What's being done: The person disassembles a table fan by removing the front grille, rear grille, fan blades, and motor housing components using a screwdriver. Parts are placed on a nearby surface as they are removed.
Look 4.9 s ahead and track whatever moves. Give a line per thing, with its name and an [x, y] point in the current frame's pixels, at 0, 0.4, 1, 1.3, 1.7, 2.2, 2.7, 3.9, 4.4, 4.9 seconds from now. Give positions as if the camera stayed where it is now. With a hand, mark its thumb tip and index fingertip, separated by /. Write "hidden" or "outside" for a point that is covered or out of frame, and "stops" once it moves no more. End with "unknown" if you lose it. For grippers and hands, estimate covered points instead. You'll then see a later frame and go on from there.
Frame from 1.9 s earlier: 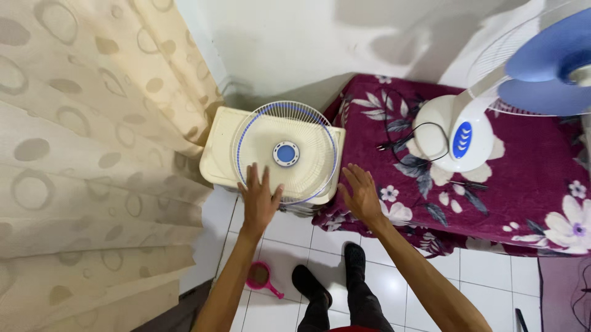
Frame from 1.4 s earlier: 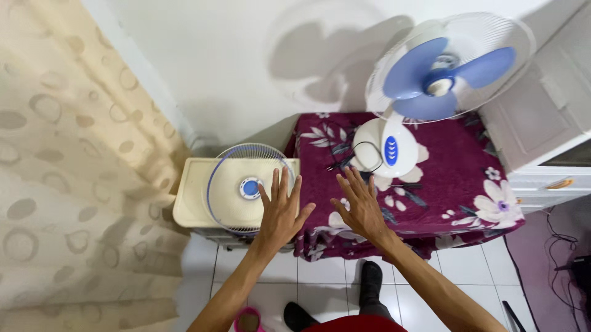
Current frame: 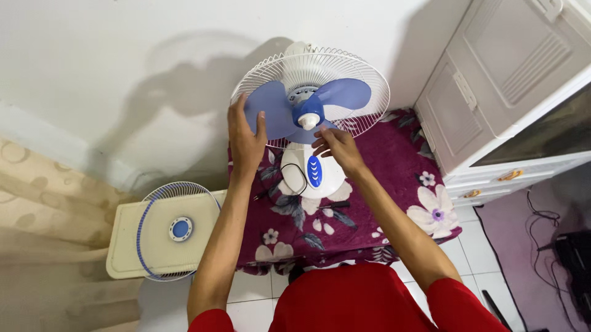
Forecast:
left hand: [262, 112]/[244, 94] [260, 106]/[258, 100] [262, 106]/[260, 99] [258, 112]/[257, 105] [261, 118]/[258, 113] [261, 120]/[257, 115] [271, 129]/[252, 111] [278, 133]/[260, 112] stops
right hand: [324, 128]/[316, 137] [312, 118]/[307, 135] [315, 120]/[310, 136] [320, 121]/[315, 137] [319, 127]/[318, 134] [311, 138]/[325, 128] [307, 137]/[320, 124] [309, 138]/[325, 130] [309, 134]/[324, 134] [306, 138]/[323, 126]

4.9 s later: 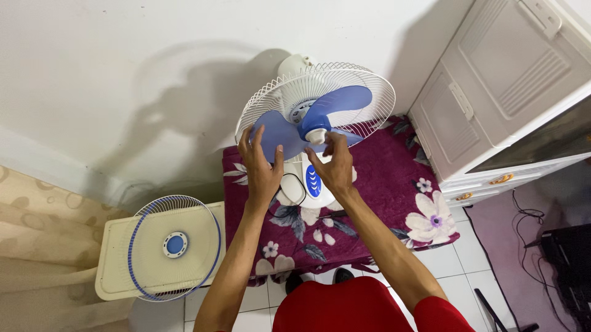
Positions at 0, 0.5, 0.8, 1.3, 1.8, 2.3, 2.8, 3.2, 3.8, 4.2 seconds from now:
small white blade cap: [317, 136] [315, 136] [317, 137] [317, 137] [317, 139] [318, 137] [317, 137] [319, 137] [319, 170] [340, 180]
left hand: [281, 148]/[261, 127] [281, 149]/[261, 128] [281, 150]/[261, 128] [282, 151]/[262, 128] [282, 151]/[263, 127] [283, 150]/[264, 127] [283, 150]/[263, 126] [284, 151]/[263, 127] [307, 169]/[303, 157] [333, 181]/[336, 179]
right hand: [308, 151]/[325, 138] [307, 148]/[322, 133] [310, 145]/[322, 139] [309, 145]/[326, 139] [311, 146]/[326, 141] [308, 144]/[327, 135] [308, 143]/[326, 141] [310, 144]/[328, 138] [321, 163]/[325, 166] [340, 185]/[344, 176]

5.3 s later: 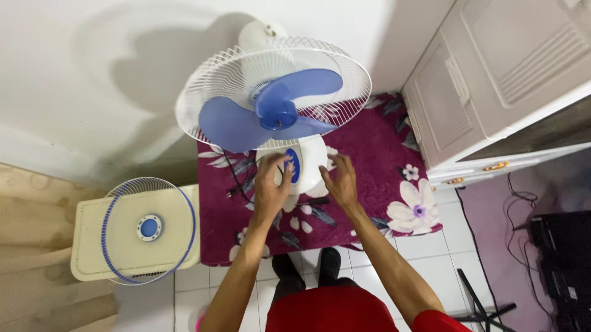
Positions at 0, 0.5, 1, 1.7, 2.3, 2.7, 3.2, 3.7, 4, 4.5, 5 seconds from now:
blue three-blade fan propeller: [277, 113] [277, 110] [277, 112] [281, 121] [285, 125] [282, 118] stops
left hand: [291, 166]/[288, 157] [259, 123]/[247, 104] [241, 117]/[226, 99] [243, 126]/[231, 115] [237, 142]/[225, 125] [269, 142]/[252, 128] [273, 133]/[264, 106] [275, 129]/[267, 108] [274, 129]/[266, 108] [276, 126]/[270, 107] [220, 113]/[216, 108]
right hand: [321, 168]/[329, 155] [276, 131]/[293, 102] [279, 129]/[294, 102] [286, 132]/[299, 109] [287, 132]/[301, 119] [287, 146]/[294, 132] [284, 126]/[295, 104] [284, 128]/[297, 105] [288, 130]/[298, 104] [290, 130]/[300, 106] [270, 133]/[298, 107]

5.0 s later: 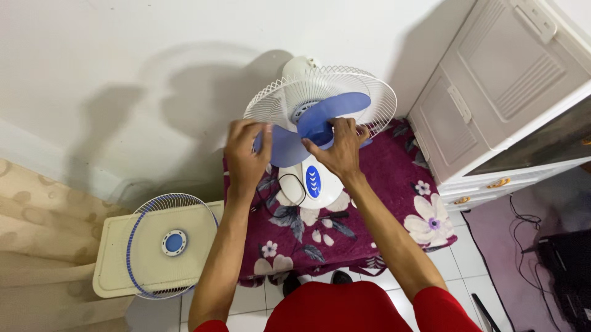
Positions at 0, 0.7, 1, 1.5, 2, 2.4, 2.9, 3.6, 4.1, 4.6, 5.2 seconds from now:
blue three-blade fan propeller: [316, 131] [320, 132] [318, 131] [318, 134] [314, 135] [312, 137] [317, 134] [320, 163] [339, 180] [348, 185] [313, 221]
left hand: [270, 126]/[267, 121] [264, 123]/[266, 108] [265, 125]/[266, 110] [266, 122]/[263, 107] [257, 124]/[256, 119] [261, 125]/[257, 117] [281, 112]/[282, 87] [261, 88]/[267, 71] [280, 114]/[258, 87] [307, 212]/[306, 204] [280, 249]/[275, 241]
right hand: [304, 146]/[328, 123] [307, 141]/[339, 123] [300, 144]/[339, 123] [303, 138]/[336, 125] [304, 150]/[328, 125] [304, 151]/[328, 126] [298, 138]/[332, 122] [305, 165]/[325, 152] [321, 186]/[344, 167] [335, 191]/[354, 170] [351, 219]/[349, 213]

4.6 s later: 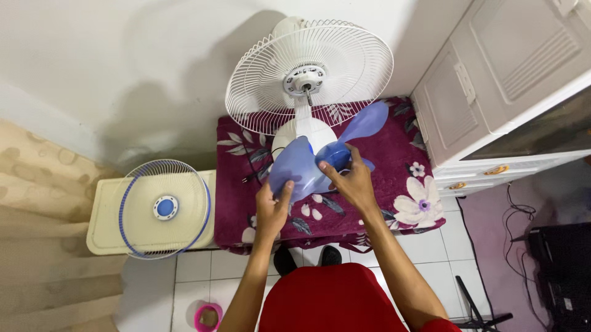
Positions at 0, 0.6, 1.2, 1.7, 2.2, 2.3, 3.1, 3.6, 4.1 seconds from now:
blue three-blade fan propeller: [332, 158] [297, 193] [209, 209] [159, 211] [164, 204] [163, 205] [148, 212] [153, 213] [153, 213]
white grille lock nut: [306, 84] [306, 84] [306, 84] [306, 84] [306, 84] [306, 84] [306, 84] [306, 84] [290, 86]
left hand: [292, 184]/[292, 177] [263, 219]/[260, 212] [200, 251]/[192, 245] [151, 247]/[143, 241] [157, 236]/[151, 230] [157, 236]/[151, 230] [176, 203]/[168, 193] [269, 146]/[267, 133] [269, 106]/[269, 89]
right hand: [321, 164]/[343, 146] [337, 196]/[336, 190] [241, 224]/[240, 220] [183, 221]/[186, 217] [181, 216]/[184, 210] [179, 217]/[182, 210] [236, 197]/[239, 190] [314, 154]/[316, 147] [289, 97]/[302, 91]

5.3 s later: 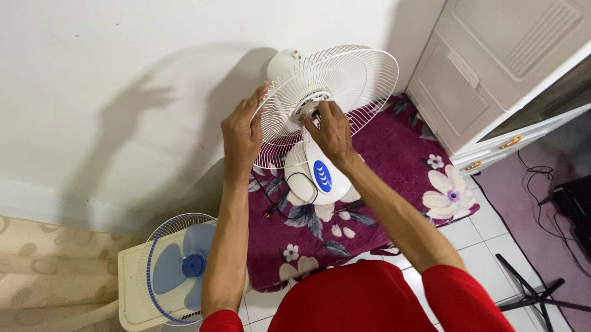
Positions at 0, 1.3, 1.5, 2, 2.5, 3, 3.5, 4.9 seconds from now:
left hand: [261, 107]/[264, 82] [257, 122]/[259, 103] [257, 124]/[257, 104] [259, 125]/[255, 105] [262, 142]/[250, 136] [310, 123]/[305, 109] stops
right hand: [304, 116]/[316, 110] [311, 111]/[320, 116] [307, 113]/[320, 113] [314, 109]/[322, 110] [319, 108]/[323, 111] [320, 101]/[321, 107] [328, 104]/[324, 113] [324, 105]/[313, 120]

